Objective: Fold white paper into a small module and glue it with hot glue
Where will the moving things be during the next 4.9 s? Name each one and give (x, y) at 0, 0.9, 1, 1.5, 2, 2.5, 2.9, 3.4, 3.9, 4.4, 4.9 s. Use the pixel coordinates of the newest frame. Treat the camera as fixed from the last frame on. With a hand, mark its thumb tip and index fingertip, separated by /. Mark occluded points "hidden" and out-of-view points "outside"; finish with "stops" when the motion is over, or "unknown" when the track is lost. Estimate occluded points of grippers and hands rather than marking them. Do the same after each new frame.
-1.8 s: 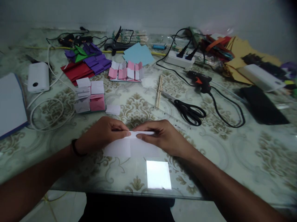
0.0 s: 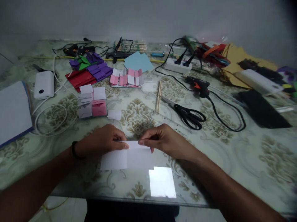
white folded paper sheet: (127, 155) (130, 153) (131, 154) (137, 153) (142, 149) (136, 153) (133, 158) (117, 144) (132, 153) (131, 153) (141, 143)
left hand: (128, 145)/(123, 150) (131, 142)/(127, 149) (131, 142)/(128, 150) (130, 140)/(124, 150) (125, 134)/(117, 145) (130, 141)/(131, 143) (130, 144)/(130, 150) (118, 129)/(114, 135) (130, 140)/(128, 145) (130, 140)/(129, 146) (122, 130)/(119, 135)
right hand: (136, 144)/(140, 147) (137, 140)/(137, 144) (135, 141)/(135, 145) (139, 140)/(141, 145) (144, 135)/(146, 139) (139, 141)/(140, 146) (135, 146)/(135, 150) (152, 130)/(157, 136) (135, 140)/(138, 144) (136, 142)/(136, 145) (148, 133)/(147, 136)

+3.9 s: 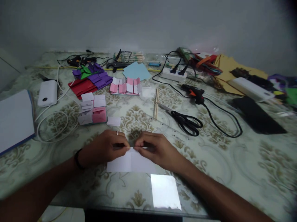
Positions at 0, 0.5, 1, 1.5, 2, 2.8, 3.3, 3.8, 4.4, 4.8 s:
white folded paper sheet: (131, 160) (130, 159) (140, 150) (137, 151) (136, 154) (141, 153) (138, 154) (141, 154) (142, 153) (138, 154)
left hand: (129, 147)/(128, 152) (129, 147)/(128, 152) (122, 137)/(119, 141) (128, 147)/(131, 146) (125, 156)/(135, 150) (131, 172)/(137, 151) (134, 175)/(144, 156) (132, 176)/(143, 155) (129, 172)/(142, 156) (124, 162)/(137, 155)
right hand: (134, 147)/(137, 150) (135, 149)/(135, 152) (147, 140)/(145, 143) (143, 138)/(142, 142) (142, 152)/(133, 144) (163, 160)/(153, 149) (151, 157)/(141, 149) (158, 156)/(145, 147) (171, 158)/(156, 148) (158, 158)/(147, 149)

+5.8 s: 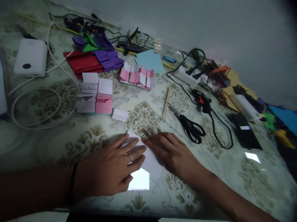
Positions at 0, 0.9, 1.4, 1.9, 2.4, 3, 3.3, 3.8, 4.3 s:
white folded paper sheet: (143, 155) (142, 157) (144, 155) (144, 154) (141, 154) (146, 163) (147, 166) (148, 152) (137, 143)
left hand: (135, 177)/(145, 159) (132, 177)/(145, 159) (131, 179)/(145, 160) (135, 182)/(148, 159) (137, 148)/(146, 139) (138, 149)/(141, 155) (142, 154)/(145, 160) (137, 140)/(135, 145) (131, 131)/(128, 135)
right hand: (155, 150)/(141, 138) (137, 144)/(132, 136) (159, 152)/(148, 148) (184, 166)/(169, 162) (151, 150)/(144, 143) (153, 153)/(152, 156) (153, 158)/(152, 161) (166, 148)/(165, 150) (172, 136)/(172, 136)

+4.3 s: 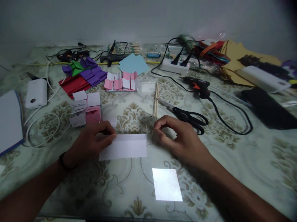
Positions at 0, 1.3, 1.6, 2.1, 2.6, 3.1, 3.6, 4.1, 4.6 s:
white folded paper sheet: (123, 146) (139, 152) (134, 157) (127, 146) (128, 160) (134, 165) (147, 149) (133, 163) (127, 144)
left hand: (116, 136)/(114, 140) (118, 140)/(117, 145) (121, 148)/(121, 149) (121, 141)/(116, 147) (123, 152)/(119, 157) (122, 153)/(121, 162) (111, 137)/(108, 145) (125, 153)/(125, 157) (120, 136)/(116, 144)
right hand: (156, 133)/(155, 133) (144, 142)/(148, 147) (140, 145)/(141, 149) (146, 149)/(144, 120) (138, 151)/(134, 147) (137, 151)/(137, 156) (150, 136)/(150, 140) (137, 151)/(134, 149) (144, 154)/(132, 143)

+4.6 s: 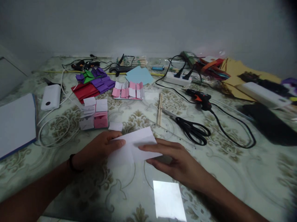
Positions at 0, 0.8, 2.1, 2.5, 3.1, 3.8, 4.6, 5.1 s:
white folded paper sheet: (132, 149) (135, 166) (135, 160) (135, 163) (132, 159) (133, 159) (131, 161) (134, 165)
left hand: (126, 141)/(121, 148) (134, 161)/(123, 165) unknown
right hand: (148, 160)/(138, 148) (143, 177)/(146, 175) (138, 158)/(140, 141) (136, 161)/(138, 158) (136, 164)/(139, 160) (133, 166)/(139, 161) (134, 165)/(139, 167) (137, 158)/(145, 165)

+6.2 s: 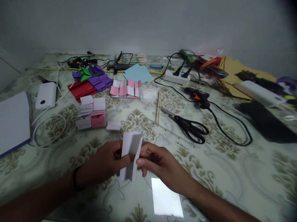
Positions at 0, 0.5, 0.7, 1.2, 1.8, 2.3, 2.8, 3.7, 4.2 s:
white folded paper sheet: (131, 157) (130, 162) (130, 160) (133, 160) (133, 159) (131, 155) (131, 157) (133, 167) (134, 169)
left hand: (133, 157)/(133, 162) (131, 159)/(128, 169) (130, 159)/(129, 166) (133, 158)/(135, 159) (135, 163)/(137, 165) (132, 157)/(135, 161) (133, 156)/(134, 162) (135, 161)/(134, 168) (136, 163)/(135, 173)
right hand: (134, 162)/(137, 161) (133, 163)/(137, 161) (133, 164)/(137, 161) (132, 166)/(138, 165) (134, 163)/(140, 159) (138, 156)/(140, 159) (136, 156)/(142, 162) (136, 157)/(144, 166) (135, 157)/(147, 165)

